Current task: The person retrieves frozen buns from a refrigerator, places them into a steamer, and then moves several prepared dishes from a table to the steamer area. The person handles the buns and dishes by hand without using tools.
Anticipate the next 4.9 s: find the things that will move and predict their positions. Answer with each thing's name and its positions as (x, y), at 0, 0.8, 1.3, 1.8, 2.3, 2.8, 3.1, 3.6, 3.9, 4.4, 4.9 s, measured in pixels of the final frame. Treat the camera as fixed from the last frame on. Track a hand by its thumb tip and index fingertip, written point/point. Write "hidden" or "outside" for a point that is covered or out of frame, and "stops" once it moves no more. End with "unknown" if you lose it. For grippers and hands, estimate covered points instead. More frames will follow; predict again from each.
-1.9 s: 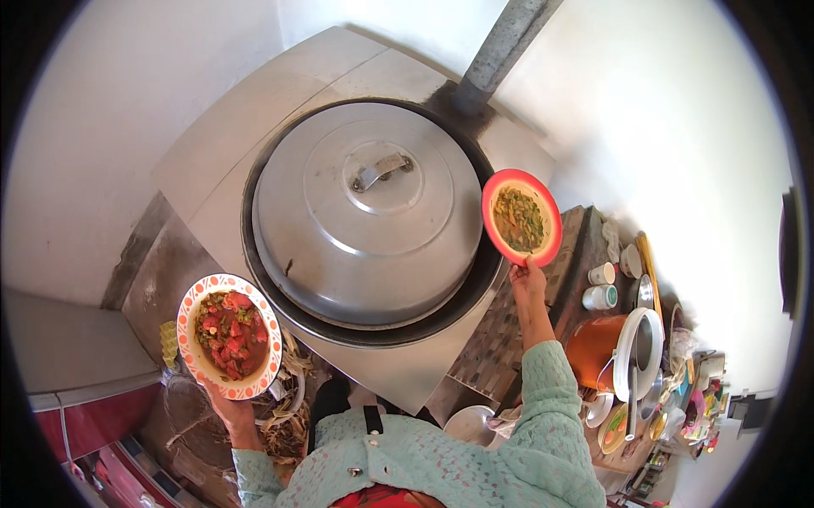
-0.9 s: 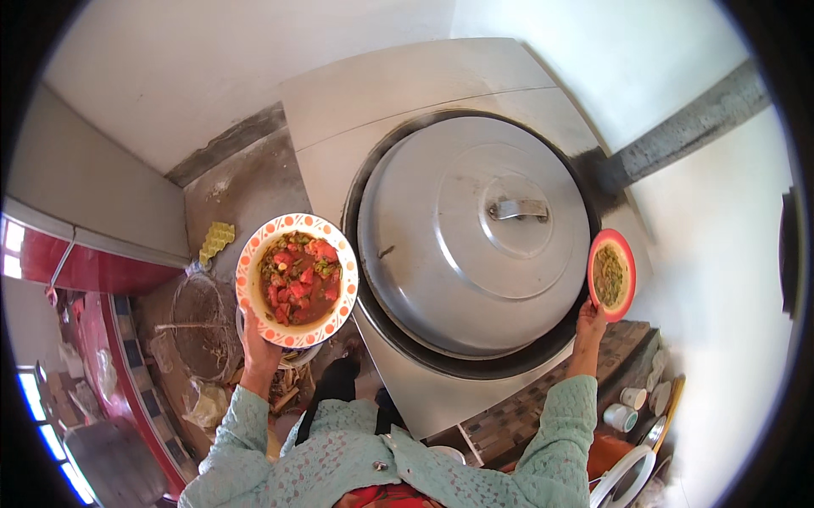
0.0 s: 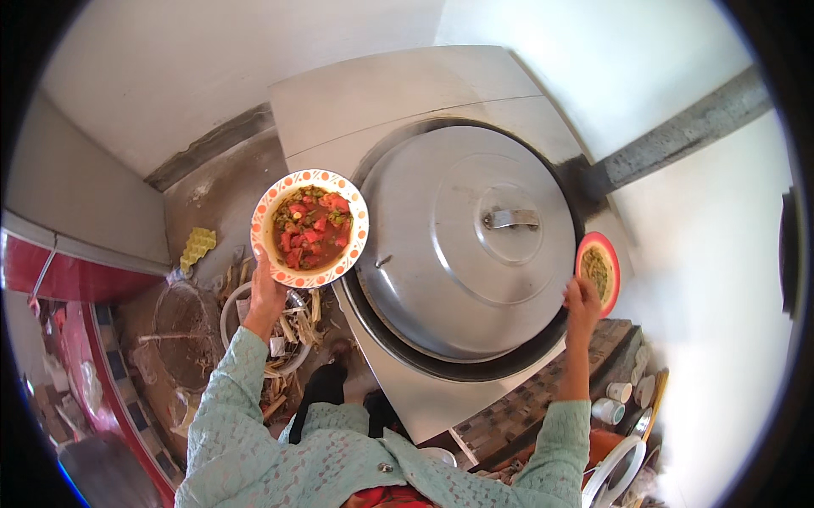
orange-dotted white bowl of tomato stew: (309, 227) (312, 229) (315, 223) (317, 211) (322, 199) (323, 190) (326, 177) stops
left hand: (259, 248)/(280, 240) (259, 244)/(280, 237) (265, 242)/(286, 239) (269, 233)/(292, 230) (282, 223)/(298, 233) (295, 217)/(299, 241) (293, 233)/(296, 267) (317, 353)/(316, 366) (387, 361)/(379, 341) (520, 281)/(524, 250) (521, 257)/(517, 238)
right hand: (569, 285)/(572, 279) (500, 225)/(515, 212) (501, 238)/(516, 223) (505, 261)/(520, 244) (504, 282)/(521, 265) (499, 285)/(515, 269) (501, 282)/(516, 265) (492, 349)/(510, 326) (495, 380)/(504, 366) (474, 443)/(482, 435) (563, 367)/(557, 359)

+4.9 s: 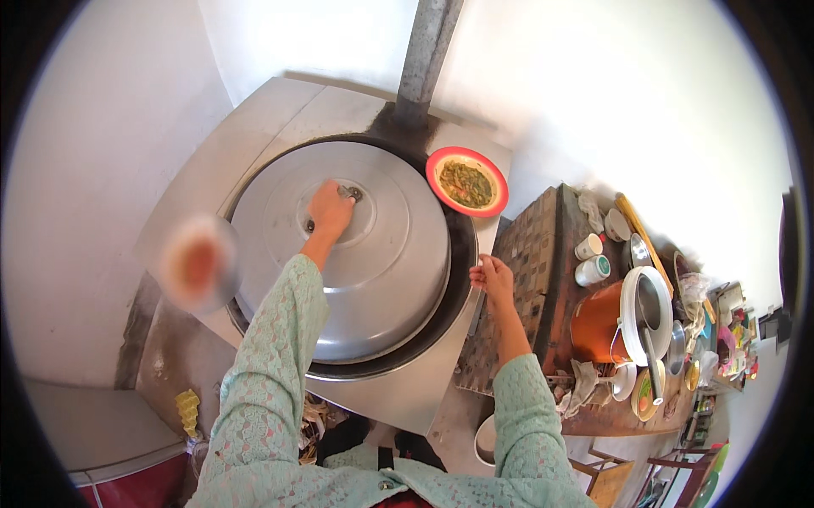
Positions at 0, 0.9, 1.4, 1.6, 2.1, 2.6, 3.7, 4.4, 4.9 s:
orange-dotted white bowl of tomato stew: (197, 264) (197, 264) (197, 264) (197, 264) (206, 240) (206, 245) (207, 233) stops
red-rimmed bowl of green vegetables: (467, 182) (469, 175) (461, 165) stops
left hand: (352, 200)/(339, 190) (356, 189)/(342, 181) (276, 225)/(264, 215) (193, 284)/(194, 290) (199, 272)/(203, 280) (209, 283)/(212, 291) (415, 402)/(424, 379) (402, 393)/(411, 379) (404, 395)/(412, 381)
right hand: (486, 258)/(479, 257) (496, 205)/(490, 204) (508, 225)/(501, 225) (518, 247)/(508, 247) (527, 306)/(518, 305) (515, 352)/(505, 350) (530, 417)/(540, 414) (545, 403)/(558, 402) (545, 399)/(553, 396)

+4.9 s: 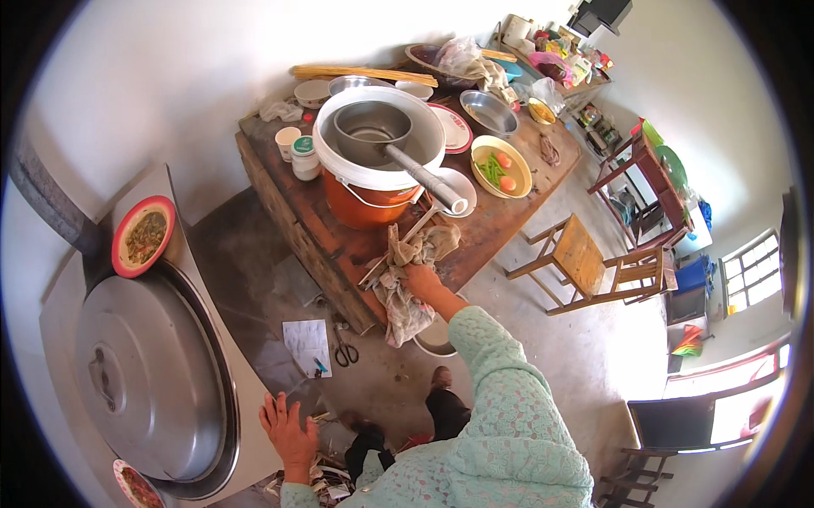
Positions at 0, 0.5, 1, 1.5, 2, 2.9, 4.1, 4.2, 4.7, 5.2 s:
yellow enamel bowl of shredded vegetables: (541, 110) (541, 110) (541, 110) (541, 110) (541, 110) (541, 110) (540, 110) (539, 111) (542, 109) (548, 93)
left hand: (308, 421)/(298, 408) (310, 417)/(291, 404) (442, 375)/(435, 359) (491, 262)/(481, 233) (484, 272)/(453, 236) (482, 289)/(450, 257) (486, 288)/(450, 258) (486, 288)/(451, 256) (484, 288)/(454, 250) (489, 282)/(452, 255)
right hand: (401, 282)/(405, 271) (386, 288)/(391, 274) (432, 290)/(426, 260) (551, 295)/(550, 284) (547, 187)/(556, 173) (535, 172)/(539, 160) (546, 129)/(537, 134) (542, 128)/(535, 131) (544, 127)/(538, 128) (552, 112)/(543, 112)

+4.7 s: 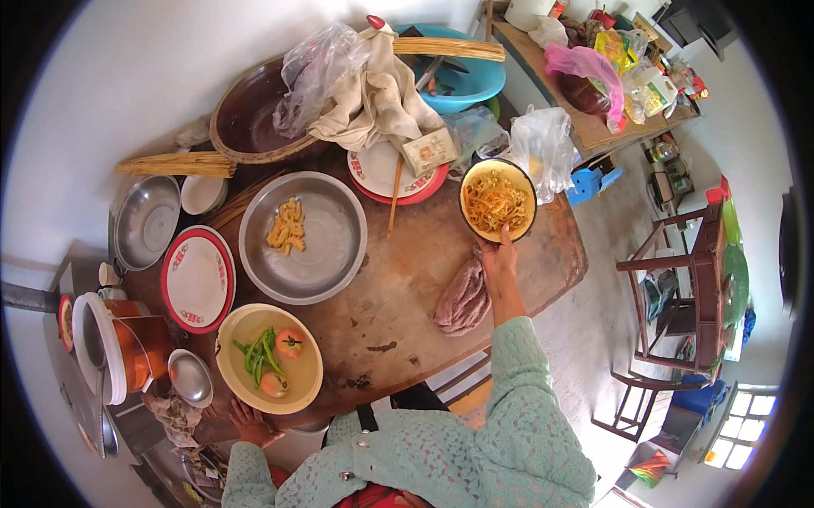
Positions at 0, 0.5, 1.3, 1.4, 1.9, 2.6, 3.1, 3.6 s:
yellow enamel bowl of shredded vegetables: (497, 201) (436, 223) (224, 405) (219, 411) (218, 434) (210, 492) outside outside
left hand: (282, 435)/(249, 397) (285, 435)/(253, 397) (295, 426)/(270, 391) (294, 427)/(269, 391) (297, 424)/(272, 391) (234, 487)/(232, 472) outside/(224, 507) outside
right hand: (508, 225)/(501, 218) (478, 245)/(466, 228) (285, 380)/(281, 367) (277, 386)/(274, 373) (258, 412)/(261, 385) (234, 477)/(230, 463) (218, 492)/(219, 482) (191, 437)/(179, 413)

